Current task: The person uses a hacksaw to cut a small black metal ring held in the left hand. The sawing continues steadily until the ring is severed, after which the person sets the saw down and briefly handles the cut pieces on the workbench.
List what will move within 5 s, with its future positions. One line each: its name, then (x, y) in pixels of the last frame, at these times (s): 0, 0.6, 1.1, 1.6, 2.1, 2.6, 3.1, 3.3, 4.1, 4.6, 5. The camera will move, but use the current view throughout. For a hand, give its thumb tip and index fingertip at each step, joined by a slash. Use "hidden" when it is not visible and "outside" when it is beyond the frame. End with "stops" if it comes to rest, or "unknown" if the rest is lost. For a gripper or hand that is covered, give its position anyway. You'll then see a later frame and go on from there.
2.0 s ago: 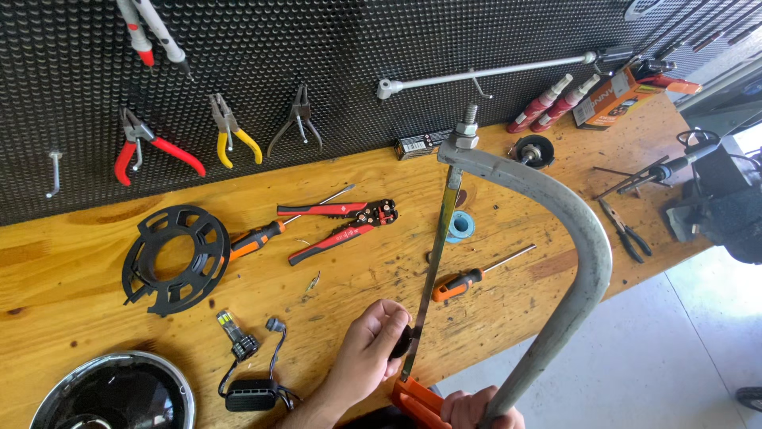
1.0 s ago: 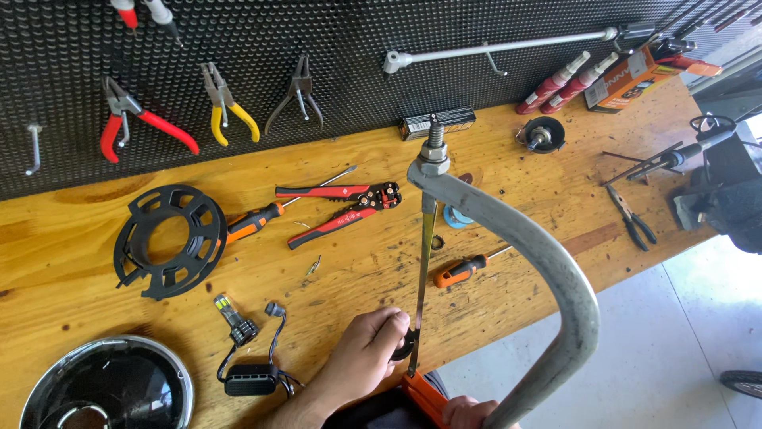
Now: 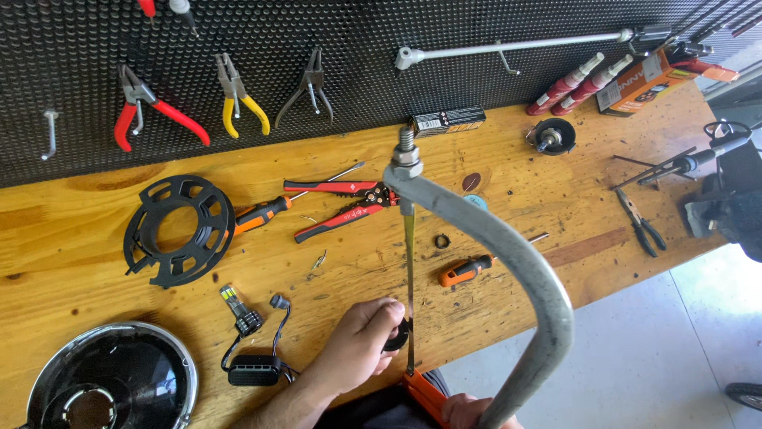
hacksaw with orange handle: (556, 324) (540, 319) (538, 317) (551, 319) (554, 319) (542, 319) (528, 314) (537, 317) (519, 314) (503, 308) (508, 307)
small black metal ring: (398, 335) (398, 331) (404, 333) (402, 332) (402, 326) (399, 327) (400, 324) (401, 333) (395, 323) (391, 318) (390, 313)
left hand: (401, 306)/(390, 331) (404, 307)/(393, 330) (406, 305)/(394, 329) (408, 305)/(398, 329) (407, 298)/(392, 323) (401, 303)/(393, 327) (400, 299)/(395, 326) (400, 305)/(397, 327) (395, 296)/(386, 324) (391, 291)/(380, 318) (388, 287)/(376, 318)
right hand: outside outside (482, 423)/outside (484, 427)/outside (488, 421)/outside (479, 428)/outside (478, 421)/(471, 428) (483, 424)/outside (480, 415)/outside (471, 407)/(460, 419) (472, 406)/(460, 415)

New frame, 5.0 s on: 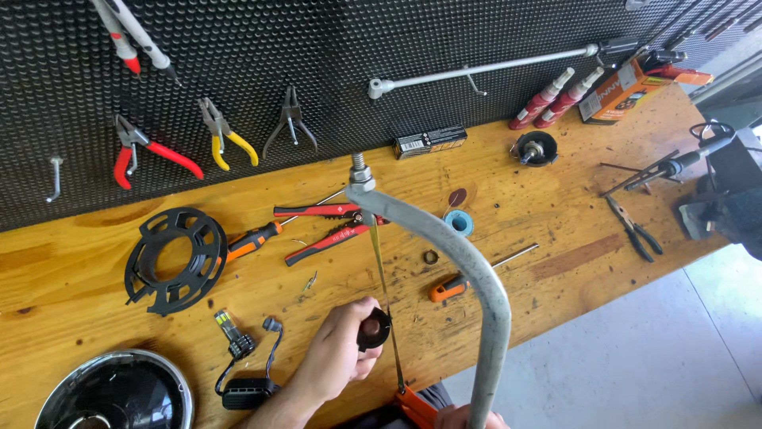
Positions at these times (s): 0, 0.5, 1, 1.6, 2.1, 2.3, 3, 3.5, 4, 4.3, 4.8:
hacksaw with orange handle: (497, 319) (504, 315) (497, 317) (504, 317) (503, 311) (492, 318) (484, 318) (485, 315) (472, 321) (468, 323) (478, 321)
small black metal ring: (374, 329) (382, 327) (378, 326) (386, 334) (386, 344) (378, 327) (383, 340) (388, 347) (376, 336) (376, 337) (381, 347)
left hand: (372, 303)/(361, 334) (378, 297)/(364, 337) (376, 305)/(359, 338) (381, 313)/(384, 340) (378, 318)/(376, 349) (369, 306)/(366, 342) (377, 316)/(370, 346) (380, 323)/(380, 348) (372, 317)/(368, 349) (371, 320)/(375, 356) (377, 323)/(372, 354)

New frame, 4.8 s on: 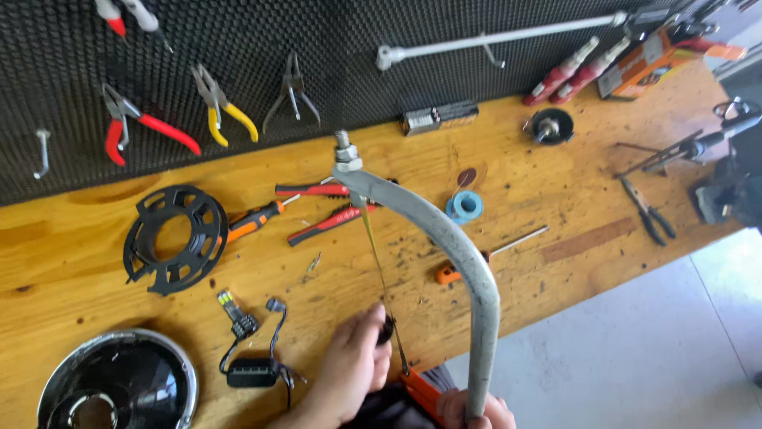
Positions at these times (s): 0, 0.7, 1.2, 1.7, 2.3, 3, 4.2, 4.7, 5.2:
hacksaw with orange handle: (485, 305) (490, 299) (478, 298) (510, 266) (503, 283) (497, 281) (462, 271) (459, 274) (464, 285)
small black metal ring: (386, 330) (392, 338) (382, 323) (401, 321) (408, 321) (412, 317) (413, 303) (412, 304) (417, 315)
left hand: (382, 306)/(376, 337) (389, 314)/(382, 341) (380, 308)/(376, 336) (397, 302)/(390, 331) (419, 315)/(402, 316) (415, 319)/(408, 313) (415, 312)/(417, 298) (416, 310)/(416, 297) (414, 320)/(422, 309)
right hand: (477, 410)/(459, 426) (481, 408)/(459, 421) (482, 408)/(463, 428) (505, 399)/(478, 407) (501, 399)/(479, 404) (495, 393)/(470, 379) (489, 370)/(463, 336) (483, 358)/(466, 317) (489, 368)/(473, 327)

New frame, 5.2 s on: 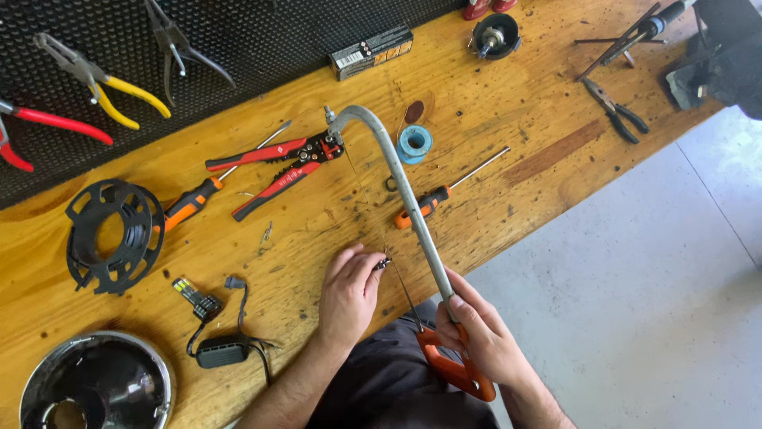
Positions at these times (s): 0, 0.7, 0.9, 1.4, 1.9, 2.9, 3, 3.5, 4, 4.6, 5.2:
hacksaw with orange handle: (418, 222) (417, 223) (411, 225) (434, 214) (438, 231) (457, 286) (464, 292) (469, 294) (470, 290) (438, 224) (433, 215)
small black metal ring: (381, 263) (373, 263) (375, 261) (375, 259) (376, 259) (367, 253) (368, 254) (363, 250) (363, 249) (386, 265) (389, 276)
left hand: (379, 268)/(384, 256) (373, 270)/(370, 255) (377, 264)/(373, 254) (379, 265)/(374, 253) (376, 266)/(375, 253) (373, 257)/(365, 248) (372, 258)/(367, 248) (369, 255)/(361, 245) (368, 254)/(358, 243) (388, 270)/(384, 261) (396, 281)/(389, 272)
right hand: (453, 299)/(435, 262) (451, 288)/(429, 255) (447, 292)/(429, 258) (463, 274)/(445, 247) (466, 297)/(442, 274) (504, 362)/(474, 334) (515, 371)/(484, 343) (521, 370)/(492, 347) (525, 367)/(496, 338) (470, 285)/(451, 254) (464, 273)/(444, 243)

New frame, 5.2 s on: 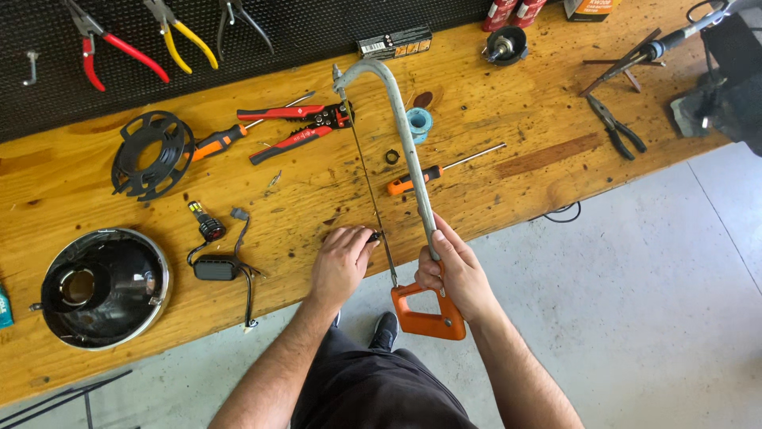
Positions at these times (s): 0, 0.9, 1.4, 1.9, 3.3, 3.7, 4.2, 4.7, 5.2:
hacksaw with orange handle: (418, 181) (421, 188) (418, 192) (420, 191) (419, 184) (422, 184) (423, 199) (527, 177) (446, 210)
right hand: (438, 237)/(426, 210) (442, 245)/(431, 219) (440, 251)/(428, 224) (442, 250)/(430, 223) (444, 244)/(430, 217) (444, 244)/(429, 218) (447, 259)/(432, 230) (525, 263)/(505, 235) (465, 276)/(441, 253)

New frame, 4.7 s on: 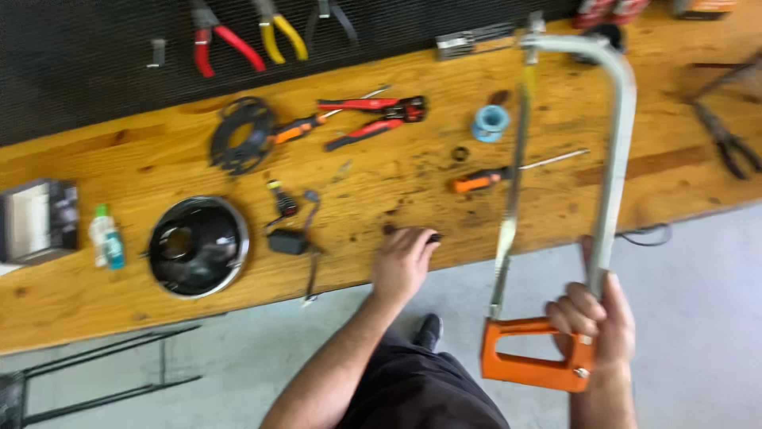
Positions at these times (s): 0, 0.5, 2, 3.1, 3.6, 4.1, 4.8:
hacksaw with orange handle: (614, 185) (517, 211) (484, 224) (496, 254) (507, 276) (510, 233) (489, 211)
right hand: (600, 277)/(580, 244) (530, 281)/(505, 255) (508, 300)/(494, 267) (528, 335)/(509, 302) (544, 360)/(524, 328) (535, 317)/(511, 290) (512, 281)/(499, 246)

